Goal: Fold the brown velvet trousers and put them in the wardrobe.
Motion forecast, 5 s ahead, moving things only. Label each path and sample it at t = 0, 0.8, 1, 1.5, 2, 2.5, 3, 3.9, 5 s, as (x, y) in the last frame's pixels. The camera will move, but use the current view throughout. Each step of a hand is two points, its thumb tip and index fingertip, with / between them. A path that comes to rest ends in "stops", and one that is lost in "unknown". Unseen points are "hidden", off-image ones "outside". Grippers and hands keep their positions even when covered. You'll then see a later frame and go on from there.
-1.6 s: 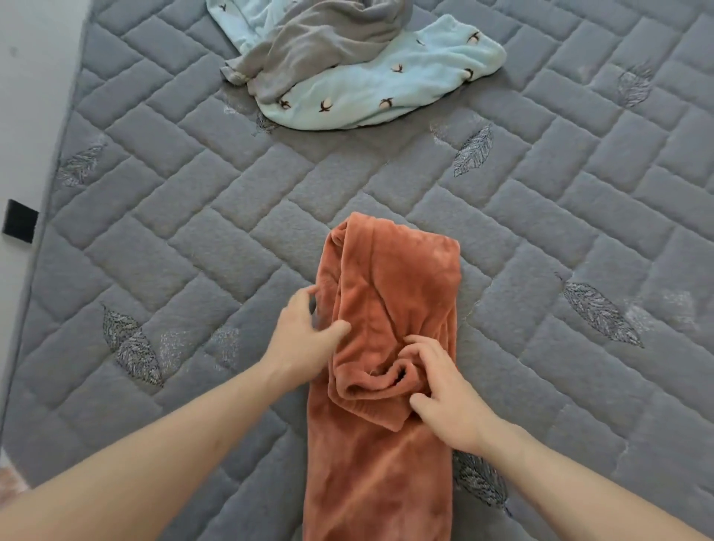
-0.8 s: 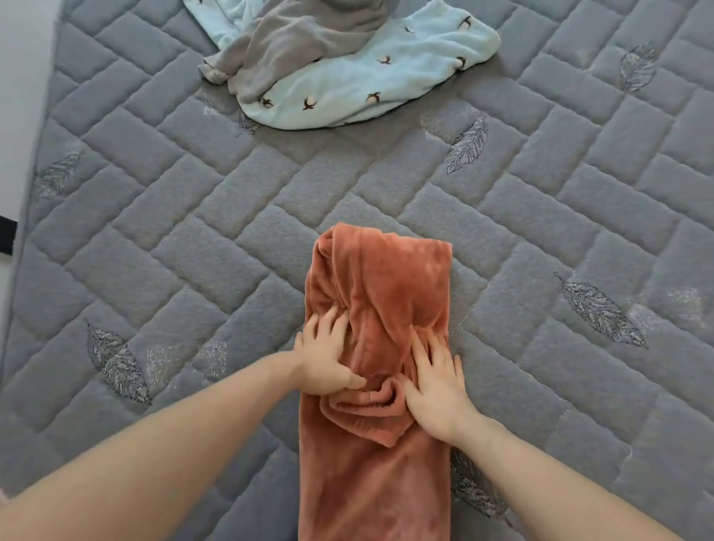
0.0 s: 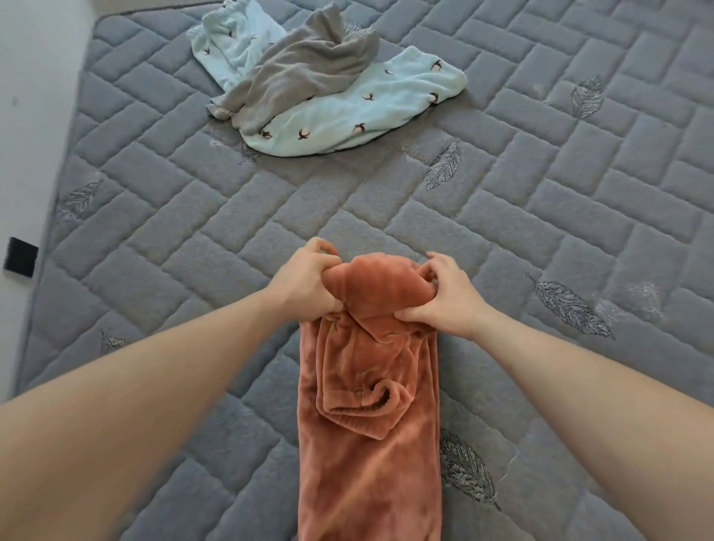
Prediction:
brown velvet trousers: (370, 390) (369, 501) (367, 508) (370, 510) (366, 506) (375, 516) outside hidden hidden
left hand: (343, 313)/(342, 284) outside outside outside outside (347, 448)/(325, 439) outside/(363, 473) unknown
right hand: (393, 318)/(411, 281) outside outside outside outside outside outside unknown

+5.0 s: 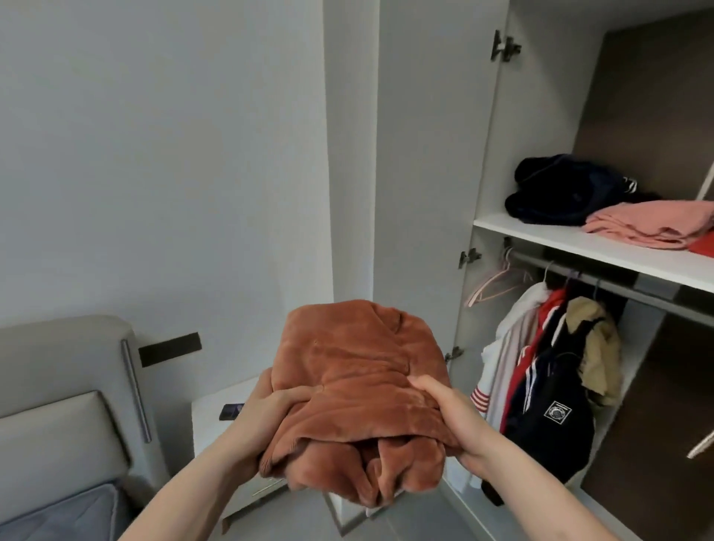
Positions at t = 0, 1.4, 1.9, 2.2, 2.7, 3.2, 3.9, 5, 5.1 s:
brown velvet trousers: (359, 396) (643, 174) (694, 154) (664, 179) (675, 180) (663, 190) (664, 193) (659, 171) (659, 171)
left hand: (324, 394)/(309, 375) (600, 159)/(575, 163) (657, 136)/(633, 138) (636, 161)/(614, 162) (668, 169)/(660, 151) (651, 194)/(643, 177) (625, 182)/(615, 159) (491, 232)/(489, 205) (465, 244)/(462, 221)
right hand: (405, 376)/(398, 380) (697, 172)/(675, 180) outside outside outside (691, 179)/(701, 174) (693, 185)/(701, 186) (538, 210)/(536, 194) (509, 224)/(504, 209)

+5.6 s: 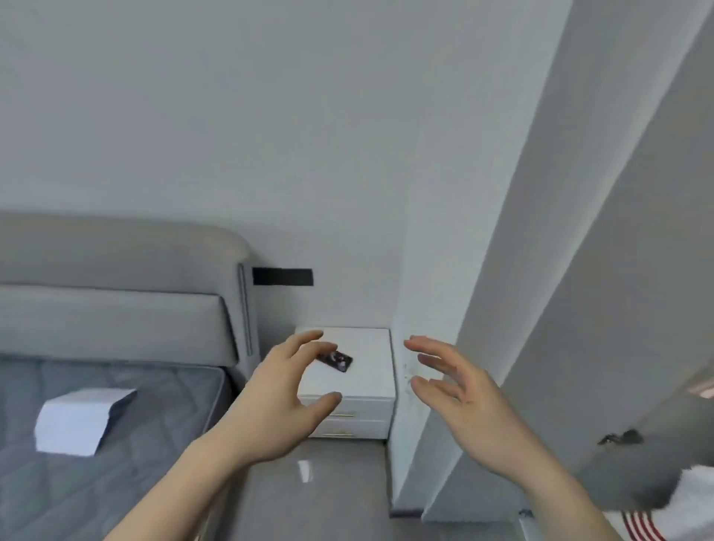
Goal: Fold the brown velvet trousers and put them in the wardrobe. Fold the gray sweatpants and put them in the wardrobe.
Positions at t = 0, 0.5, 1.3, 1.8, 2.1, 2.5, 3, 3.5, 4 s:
left hand: (346, 393)/(346, 347) outside unknown
right hand: (422, 376)/(414, 342) (36, 536)/outside unknown

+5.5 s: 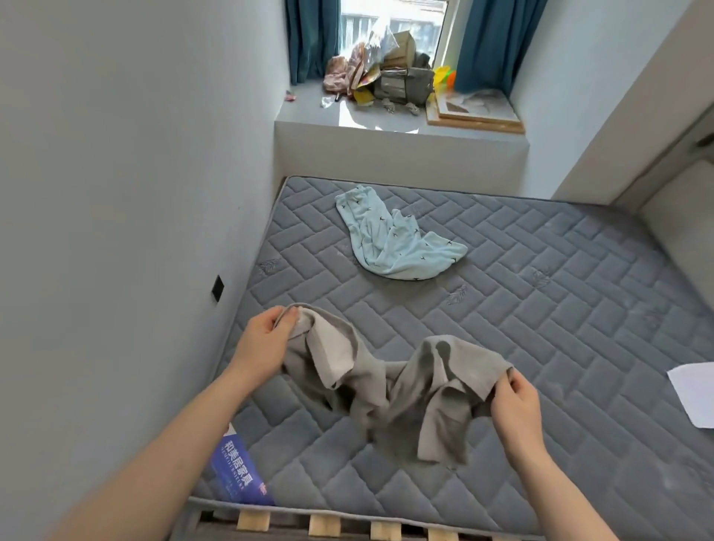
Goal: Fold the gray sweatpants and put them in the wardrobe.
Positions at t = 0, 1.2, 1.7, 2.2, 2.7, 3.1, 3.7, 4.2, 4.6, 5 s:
gray sweatpants shorts: (390, 393) (365, 368) (393, 406) (366, 369) (350, 403) (345, 401) (350, 396) (353, 425) (356, 431) (375, 312)
left hand: (296, 305)/(288, 334) (335, 291)/(330, 273) (385, 429)/(361, 387) (311, 350)/(310, 341) (313, 367)/(295, 356) (293, 411)/(275, 378) (265, 383)/(273, 353) (251, 383)/(251, 393) (276, 383)/(278, 384) (295, 231)/(302, 231)
right hand: (499, 368)/(481, 383) (397, 357)/(390, 357) (381, 337)/(380, 335) (423, 329)/(425, 342) (417, 357)/(429, 339) (431, 349)/(440, 345) (441, 349)/(456, 341) (444, 411)/(450, 390) (443, 405)/(436, 406) (474, 262)/(471, 265)

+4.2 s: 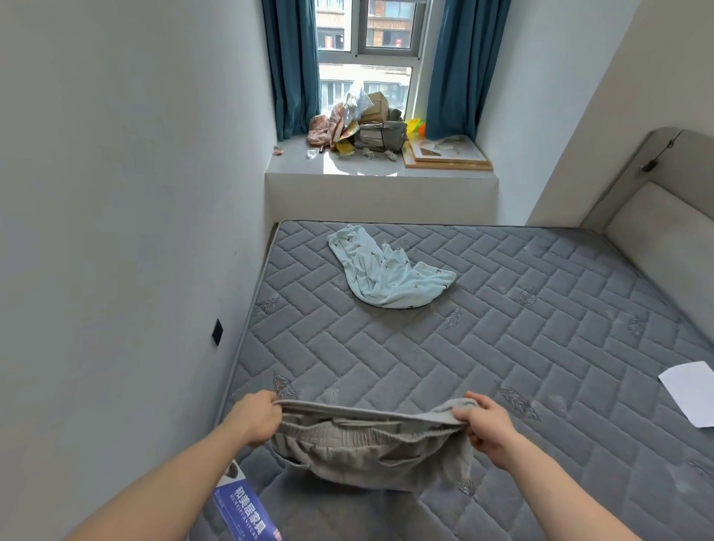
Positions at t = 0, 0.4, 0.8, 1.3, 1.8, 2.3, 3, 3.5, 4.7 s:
gray sweatpants shorts: (370, 446) (374, 451) (383, 328) (386, 291) (378, 408) (382, 417) (414, 415) (413, 418) (419, 424)
left hand: (271, 408)/(271, 419) (295, 407)/(296, 409) (307, 261)/(313, 260) (316, 297)/(324, 294) (314, 476)/(323, 471) (347, 464)/(344, 461) (437, 493)/(451, 476) (391, 401)/(366, 403) (396, 437)/(396, 411)
right hand: (457, 417)/(460, 398) (455, 413)/(449, 416) (467, 276)/(464, 280) (455, 304)/(451, 307) (429, 467)/(425, 467) (431, 500)/(424, 492) (473, 483)/(468, 477) (423, 444)/(429, 433) (440, 466)/(447, 470)

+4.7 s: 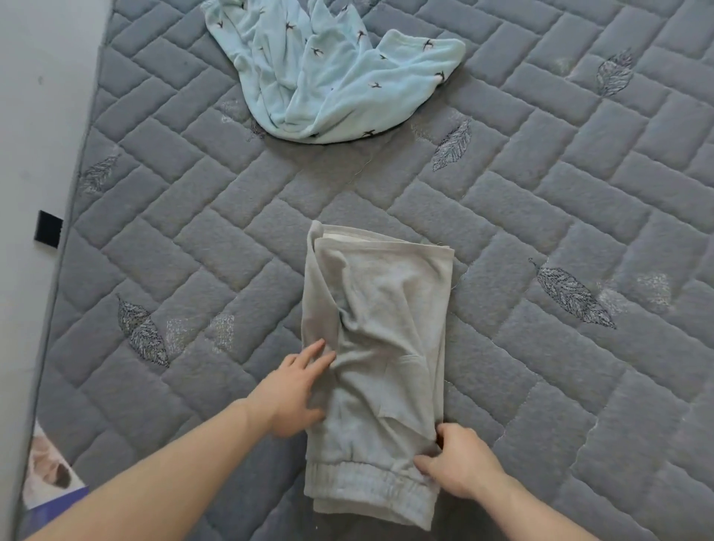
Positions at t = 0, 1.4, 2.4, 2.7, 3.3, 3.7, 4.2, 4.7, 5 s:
gray sweatpants shorts: (377, 370) (360, 412) (366, 444) (369, 445) (372, 489) (366, 497) (375, 499) outside hidden
left hand: (327, 407)/(334, 350) (271, 392)/(286, 389) (326, 412)/(332, 350) (325, 398)/(340, 379) (314, 521)/(331, 501) outside/(340, 533) (347, 497)/(312, 474) outside unknown
right hand: (411, 457)/(427, 450) (445, 424)/(414, 397) (412, 427)/(443, 358) (419, 416)/(410, 393) (455, 534)/(436, 500) (415, 525)/(434, 513) (413, 527)/(427, 491) outside unknown

